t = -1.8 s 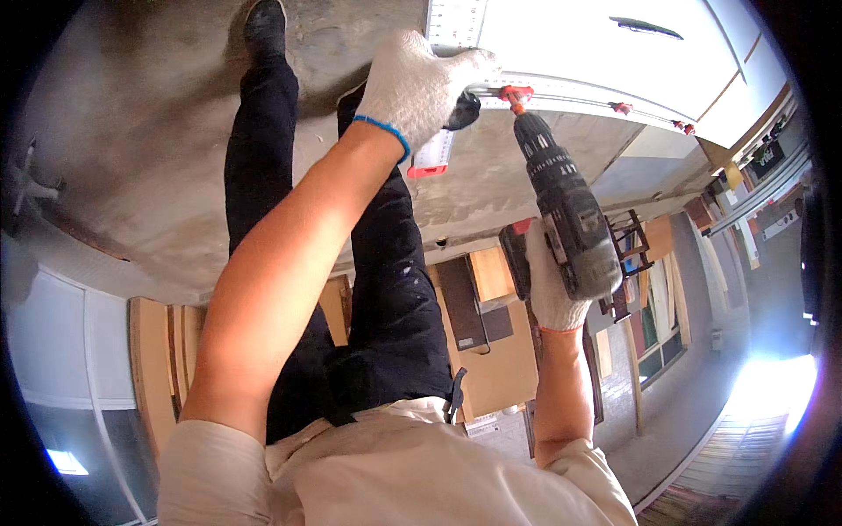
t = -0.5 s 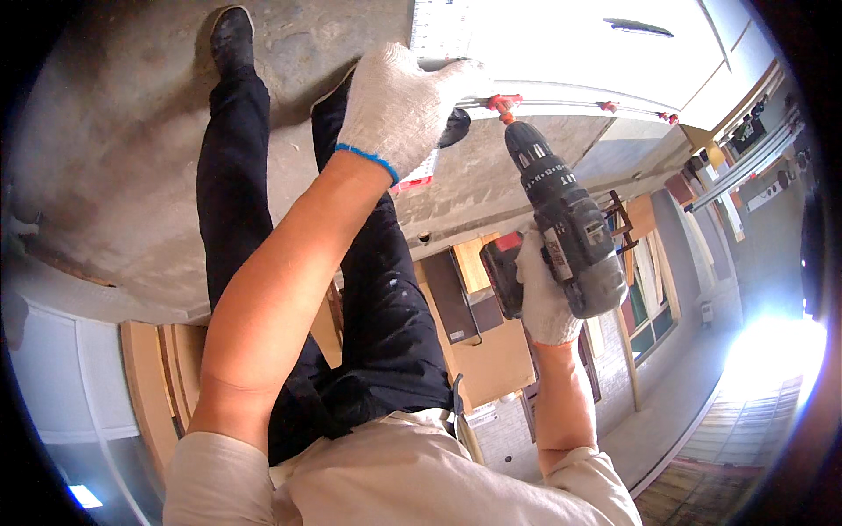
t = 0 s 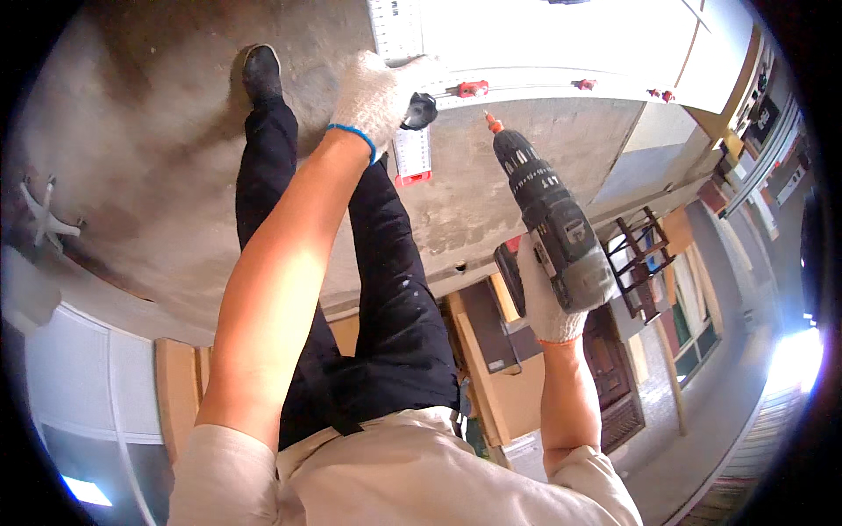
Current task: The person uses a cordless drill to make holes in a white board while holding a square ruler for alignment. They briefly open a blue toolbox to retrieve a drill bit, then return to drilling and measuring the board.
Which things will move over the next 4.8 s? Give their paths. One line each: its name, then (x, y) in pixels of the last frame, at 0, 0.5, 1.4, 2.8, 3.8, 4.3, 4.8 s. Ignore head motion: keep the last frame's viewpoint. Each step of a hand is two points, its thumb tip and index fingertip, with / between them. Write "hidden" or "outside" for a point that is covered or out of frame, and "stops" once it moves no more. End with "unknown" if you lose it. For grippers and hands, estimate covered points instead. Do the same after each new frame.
black cordless drill: (555, 230) (484, 260) (477, 264) (485, 264) (486, 256) (557, 297) outside
drill bit with orange collar: (493, 122) (446, 182) (453, 199) (482, 201) (484, 200) (531, 224) hidden
left hand: (438, 64)/(434, 63) (400, 57)/(397, 37) (369, 59)/(381, 34) (353, 41)/(359, 51) (365, 40)/(370, 44) (295, 131)/(319, 109) unknown
right hand: (522, 244)/(533, 224) (464, 288)/(478, 260) (464, 290)/(477, 266) (478, 279)/(489, 261) (478, 274)/(488, 256) (530, 320)/(529, 307) outside

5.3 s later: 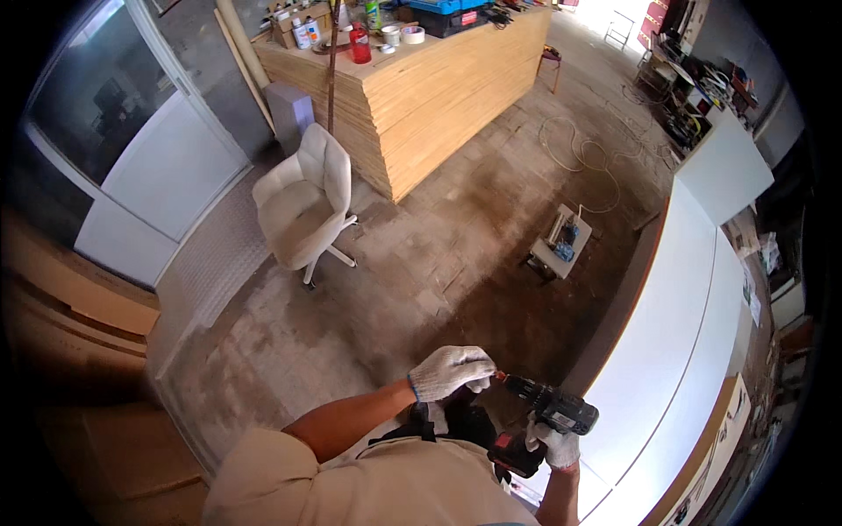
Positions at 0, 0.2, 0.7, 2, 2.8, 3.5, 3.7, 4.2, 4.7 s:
black cordless drill: (553, 408) (544, 348) (555, 178) (508, 36) (458, 67) (509, 117) (509, 111) hidden hidden
drill bit with orange collar: (500, 376) (479, 326) (502, 170) (479, 29) (437, 68) hidden hidden hidden hidden
left hand: (490, 368)/(490, 375) (468, 318)/(468, 328) (454, 209)/(453, 212) (491, 20)/(494, 27) (448, 66)/(448, 70) (491, 118)/(490, 123) stops
right hand: (535, 429)/(533, 421) (531, 369)/(527, 362) (552, 194)/(546, 193) (505, 48)/(498, 43) outside outside (440, 1)/outside (424, 13)/(420, 14) (420, 14)/(416, 15)

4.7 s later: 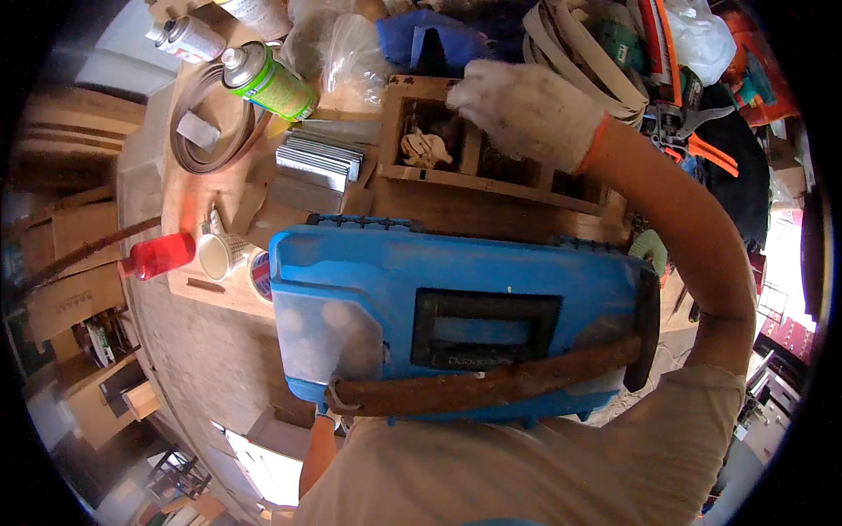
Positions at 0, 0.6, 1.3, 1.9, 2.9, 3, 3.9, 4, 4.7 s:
black cordless drill: hidden hidden hidden hidden hidden hidden (352, 405) (352, 404) (327, 391)
crumpled beige scrap: (425, 149) (425, 149) (425, 149) (425, 149) (413, 150) (417, 153) (446, 106) (438, 118) (438, 118)
left hand: (342, 373)/(344, 371) (326, 361)/(328, 361) (323, 356)/(324, 358) (319, 350)/(320, 353) (335, 354)/(336, 359) (338, 358)/(340, 362) (345, 364)/(347, 368) (348, 365)/(348, 369) (320, 353)/(325, 357)
right hand: (479, 114)/(463, 103) (554, 8)/outside (562, 123)/(549, 108) (591, 169)/(594, 159) (430, 144)/(429, 130) (424, 133)/(422, 122) (553, 114)/(546, 92) (572, 131)/(566, 110) (514, 174)/(510, 141)

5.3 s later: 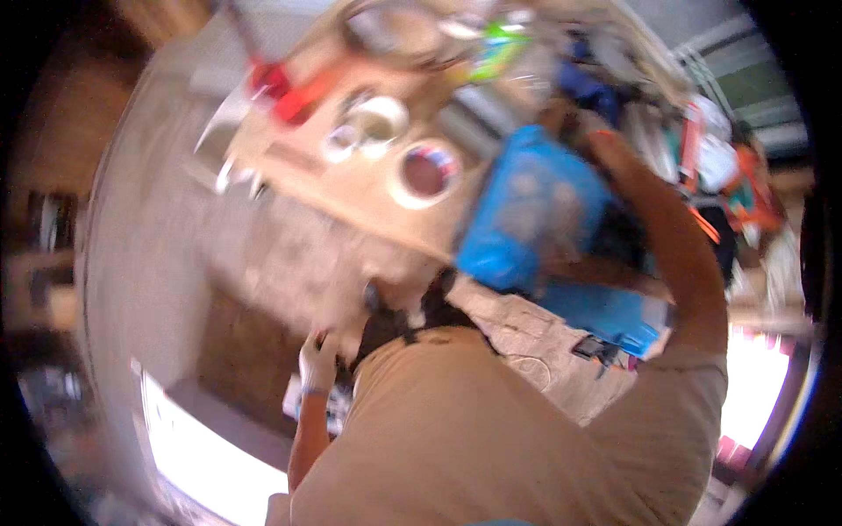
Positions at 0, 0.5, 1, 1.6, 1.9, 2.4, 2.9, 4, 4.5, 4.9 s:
black cordless drill: (337, 394) (320, 352) (322, 356) (340, 377) (348, 330) (313, 271) (334, 251) (383, 260) (380, 247) (300, 275)
drill bit with orange collar: (320, 339) (292, 316) (282, 326) (261, 317) (226, 296) (212, 257) (207, 249) (291, 140) stops
thin dark twist drill bit: hidden hidden hidden hidden (253, 260) (240, 191) (233, 201) (267, 182) (241, 242) (200, 318)
left hand: (335, 335)/(341, 337) (313, 322)/(317, 319) (322, 328)/(328, 304) (309, 316)/(326, 300) (249, 291)/(271, 287) (268, 244)/(277, 228) (218, 225)/(261, 215) (275, 205)/(260, 165) (244, 243)/(264, 228) (209, 316)/(218, 294)
right hand: (568, 138)/(571, 136) (605, 114)/(607, 110) (651, 170)/(629, 168) (383, 349)/(374, 307) (347, 346)/(337, 311) (344, 270)/(316, 306) (351, 265)/(329, 302) (370, 293)/(370, 285) (374, 280)/(361, 270) (312, 304)/(307, 311)

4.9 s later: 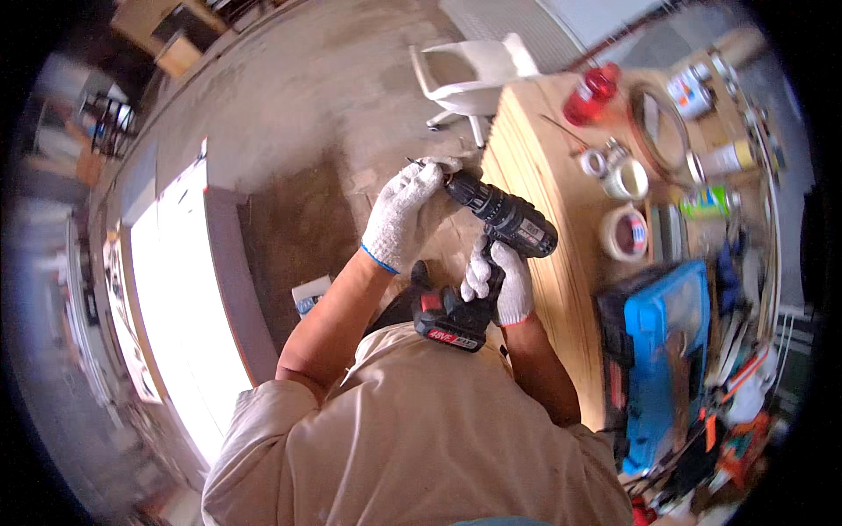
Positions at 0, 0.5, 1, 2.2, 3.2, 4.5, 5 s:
black cordless drill: (507, 217) (320, 143) (223, 103) (160, 94) (159, 113) (167, 144) (168, 145)
thin dark twist drill bit: (417, 163) (235, 133) (170, 117) (147, 119) (166, 131) (180, 152) (180, 151)
left hand: (431, 171)/(453, 165) (243, 133)/(258, 121) (174, 112)/(184, 102) (146, 110)/(150, 110) (195, 159)/(198, 160) stops
right hand: (497, 243)/(480, 244) (315, 165)/(313, 171) (217, 117)/(222, 123) (161, 95)/(160, 95) (162, 109)/(161, 113) (170, 137)/(170, 139) (170, 138)/(171, 141)

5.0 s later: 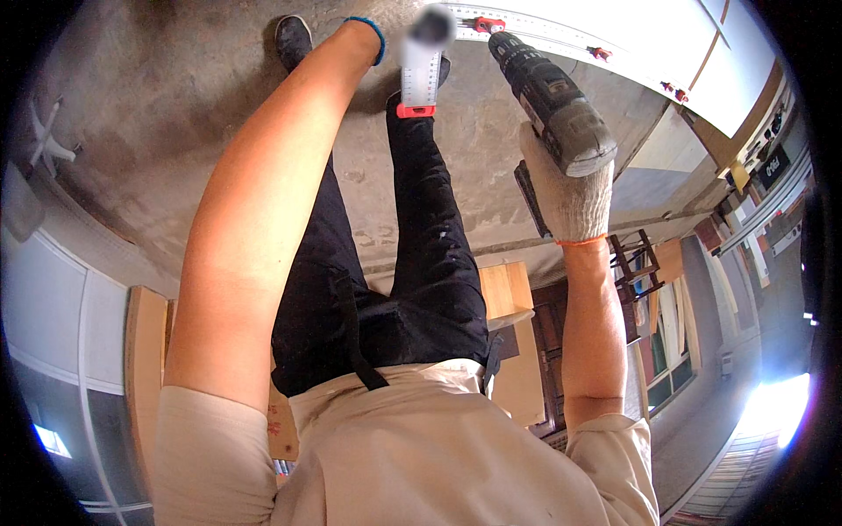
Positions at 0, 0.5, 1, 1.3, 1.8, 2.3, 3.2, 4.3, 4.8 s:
black cordless drill: (553, 105) (554, 100) (552, 100) (549, 97) (545, 96) (541, 100) (615, 166) (643, 134) (647, 124)
thin dark twist drill bit: (488, 32) (486, 30) (482, 30) (481, 29) (479, 29) (478, 29) (574, 90) (610, 63) (610, 60)
right hand: (526, 128)/(533, 114) (525, 119)/(536, 110) (522, 122)/(531, 113) (519, 124)/(531, 110) (516, 124)/(527, 110) (515, 123)/(527, 111) (591, 183)/(591, 174) (619, 151)/(622, 137) (624, 144)/(625, 130)

